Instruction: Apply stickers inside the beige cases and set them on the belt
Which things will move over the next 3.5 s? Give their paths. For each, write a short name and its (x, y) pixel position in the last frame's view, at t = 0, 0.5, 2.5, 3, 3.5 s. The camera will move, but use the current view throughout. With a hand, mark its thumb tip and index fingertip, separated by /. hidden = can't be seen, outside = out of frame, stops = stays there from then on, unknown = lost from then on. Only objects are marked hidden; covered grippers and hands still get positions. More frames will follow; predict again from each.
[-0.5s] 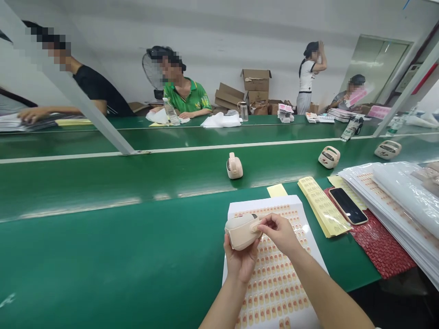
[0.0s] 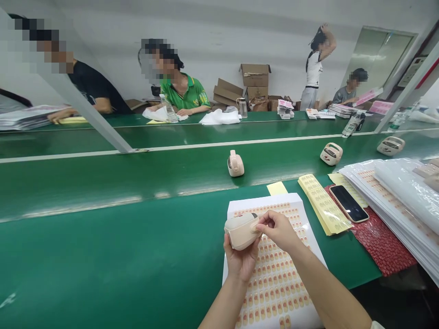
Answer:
beige case with cartoon print and handle: (243, 230) (242, 231) hidden (269, 243) (258, 230)
right hand: (257, 227)/(259, 226) (255, 227)/(256, 228) (276, 227)/(280, 229) (280, 244)/(277, 240) (261, 230)/(257, 227)

